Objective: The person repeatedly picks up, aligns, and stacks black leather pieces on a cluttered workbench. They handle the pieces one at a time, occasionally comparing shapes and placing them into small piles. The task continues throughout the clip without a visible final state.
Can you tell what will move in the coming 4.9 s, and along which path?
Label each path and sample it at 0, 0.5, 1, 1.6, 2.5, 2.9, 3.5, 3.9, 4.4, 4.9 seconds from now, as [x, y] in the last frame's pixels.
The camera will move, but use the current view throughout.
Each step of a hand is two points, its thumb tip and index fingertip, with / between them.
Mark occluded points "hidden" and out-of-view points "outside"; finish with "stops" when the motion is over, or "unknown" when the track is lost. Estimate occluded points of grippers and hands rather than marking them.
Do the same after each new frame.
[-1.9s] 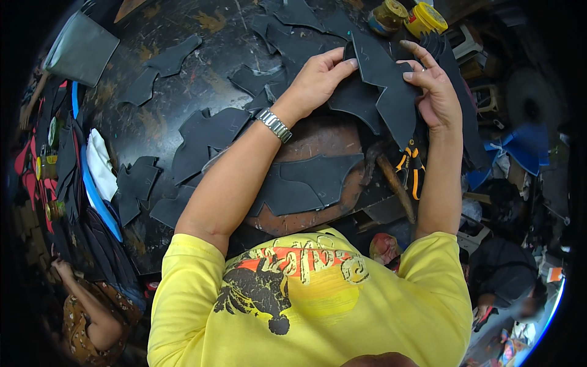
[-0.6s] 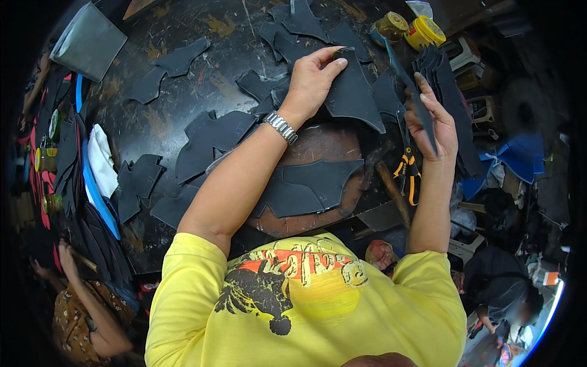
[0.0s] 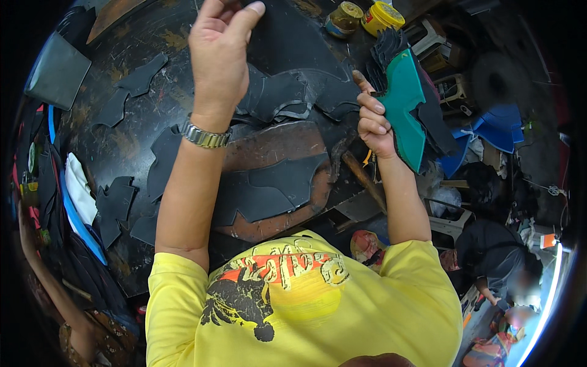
black leather piece with green underside: [405, 106] [415, 108] [422, 98] stops
curved black leather panel: [275, 32] [226, 69] [257, 135] [251, 137] [198, 119] [161, 111] [80, 163] [91, 162] [93, 161] [158, 142]
winged black leather piece: hidden [338, 92] [338, 92] [335, 89] [358, 52] [338, 82] [316, 36] [169, 91] [126, 110] [126, 110]
left hand: [259, 9]/outside [164, 48]/[170, 31] [228, 112]/[237, 96] [227, 121]/[232, 97] [168, 111]/[171, 89] [128, 115]/[127, 92] [63, 185]/[54, 173] [74, 181]/[67, 170] [74, 178]/[67, 166] [116, 141]/[121, 115]
right hand: [378, 88]/[352, 71] [422, 108]/[426, 77] [373, 134]/[376, 102] [341, 100]/[350, 66] [387, 41]/[408, 16] [343, 89]/[353, 51] [343, 28]/outside [188, 66]/[192, 31] [165, 90]/[164, 41] [381, 139]/[386, 100]

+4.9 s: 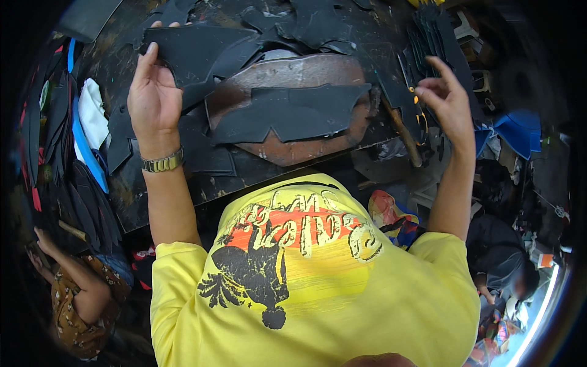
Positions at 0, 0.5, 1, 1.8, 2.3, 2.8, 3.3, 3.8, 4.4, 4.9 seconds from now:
curved black leather panel: [194, 53] [289, 108] [294, 115] [282, 119] [164, 114] [143, 138] [157, 147] [165, 139] [173, 137] [180, 133]
notched black leather piece: [393, 83] [397, 100] [402, 75] [381, 50] [390, 48] [395, 42] [388, 49] [371, 54] [382, 52] [382, 52]
curved black leather panel: hidden hidden hidden hidden hidden hidden [323, 25] [323, 25] [363, 6] [370, 17]
left hand: [149, 46]/[159, 25] [245, 84]/[262, 67] [254, 94]/[274, 76] [236, 103]/[254, 81] [118, 129]/[122, 99] [107, 155]/[107, 130] [121, 162]/[121, 136] [126, 151]/[128, 122] [132, 145]/[135, 117] [137, 141]/[143, 111]
right hand: [418, 91]/[425, 58] [392, 103]/[411, 66] [412, 56]/[415, 29] [385, 29]/[383, 7] [408, 34]/[411, 16] [413, 29]/[418, 12] [403, 38]/[406, 19] [351, 39]/[359, 10] [391, 14]/outside [394, 26]/[400, 13]

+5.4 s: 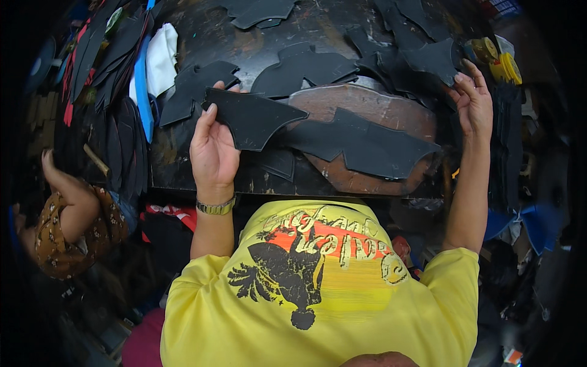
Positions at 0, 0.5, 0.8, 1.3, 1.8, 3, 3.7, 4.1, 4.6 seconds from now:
curved black leather panel: [251, 117] [232, 114] [226, 115] [242, 113] [227, 113] [224, 134] [215, 130] [232, 124] [294, 128]
curved black leather panel: [434, 60] [416, 68] [415, 61] [410, 68] [410, 72] hidden hidden [409, 74] [409, 74]
winged black leather piece: [303, 69] [303, 69] [303, 69] [303, 69] [303, 69] [301, 62] [308, 42] [300, 36] [287, 27]
long joined black leather upper: [362, 144] [362, 144] [362, 144] [362, 144] [362, 144] [362, 144] [362, 144] [350, 132] [361, 139]
left hand: [207, 109]/[218, 84] [182, 111]/[196, 86] [176, 114]/[188, 89] [192, 104]/[208, 82] [178, 110]/[191, 87] [183, 133]/[192, 113] [174, 134]/[180, 112] [186, 122]/[197, 99] [243, 110]/[263, 89]
right hand: [456, 76]/[461, 61] [438, 79]/[444, 59] [438, 71]/[443, 53] [434, 74]/[438, 53] [425, 101]/[432, 69] [317, 72]/[307, 34] [340, 40]/outside [371, 154]/[378, 100] [360, 141]/[373, 91]

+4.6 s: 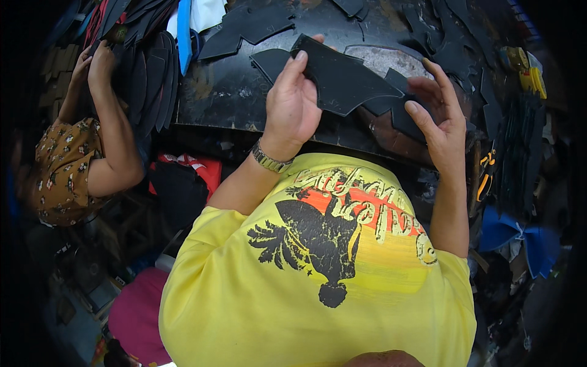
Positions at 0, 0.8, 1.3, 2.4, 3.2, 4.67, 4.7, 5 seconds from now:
black leather piece with green underside: hidden hidden hidden [534, 156] [534, 156] [543, 158] stops
curved black leather panel: [343, 81] [400, 95] [353, 77] [342, 41] [344, 33] stops
long joined black leather upper: [404, 106] [367, 97] [367, 97] [398, 104] [399, 120] [385, 122] [385, 122] [382, 118]
left hand: [298, 53]/[319, 39] [231, 59]/[238, 39] [309, 60]/[315, 47] [314, 29]/[316, 13] [375, 117]/[386, 111] [364, 112]/[373, 108] stops
right hand: [406, 104]/[423, 62] [439, 102]/[445, 76] [416, 97]/[424, 68] [427, 113]/[429, 81] [493, 137]/[515, 123] [550, 171]/[559, 168] [552, 172]/[561, 171] [552, 175]/[561, 172]

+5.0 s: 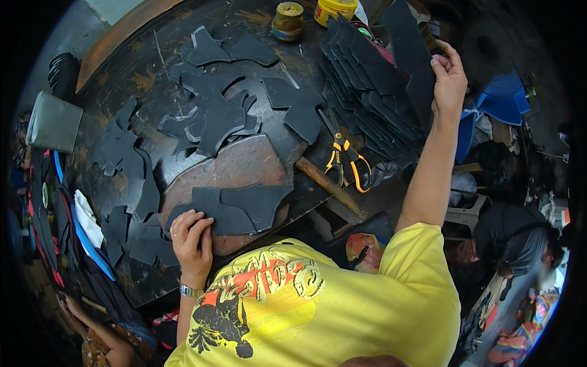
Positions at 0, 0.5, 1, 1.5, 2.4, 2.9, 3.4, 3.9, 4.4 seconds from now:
black leather piece with green underside: [411, 57] [389, 76] [384, 71] stops
curved black leather panel: [219, 124] [219, 124] [219, 124] [219, 124] [219, 124] [232, 127] [242, 110] [218, 122] [218, 122]
long joined black leather upper: [234, 209] [237, 209] [237, 211] [238, 209] [238, 207] [236, 209] [234, 207] [200, 213] [206, 205]
winged black leather piece: [149, 244] [149, 244] [149, 244] [149, 244] [149, 244] [149, 244] [149, 244] [149, 244] [165, 242]
left hand: [206, 227]/[207, 221] [208, 228]/[208, 222] [210, 229]/[211, 221] [215, 228]/[214, 220] [218, 229]/[218, 220] [220, 229]/[220, 221] [222, 229]/[220, 220] [202, 240]/[198, 235] [158, 250]/[133, 240]
right hand: [429, 57]/[436, 41] [407, 65]/[406, 45] [317, 183]/[300, 141] [334, 163]/[318, 127] [248, 105]/[235, 82] [232, 97]/[212, 73] [249, 78]/[231, 56] [230, 209]/[206, 184] [228, 200]/[212, 178]

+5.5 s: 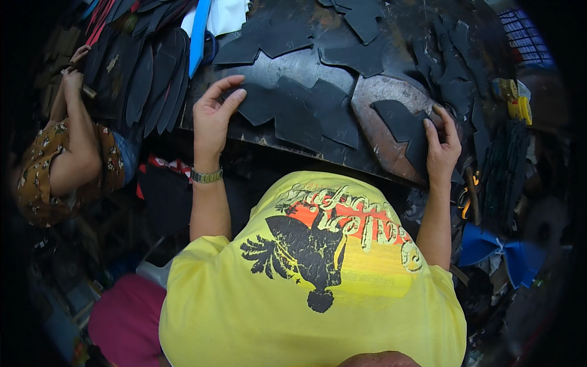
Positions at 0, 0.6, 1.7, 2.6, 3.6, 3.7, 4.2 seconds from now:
winged black leather piece: [280, 110] [296, 113] [302, 116] [302, 119] [295, 114] stops
left hand: [243, 94]/[241, 77] [267, 94]/[268, 81] [276, 100]/[279, 93] [276, 104]/[281, 98] [273, 43]/[267, 19] [256, 61]/[246, 32] [260, 62]/[247, 29]
right hand: [426, 123]/[435, 107] [423, 135]/[434, 108] [437, 124]/[431, 104] [400, 134]/[419, 107] [411, 132]/[421, 111] stops

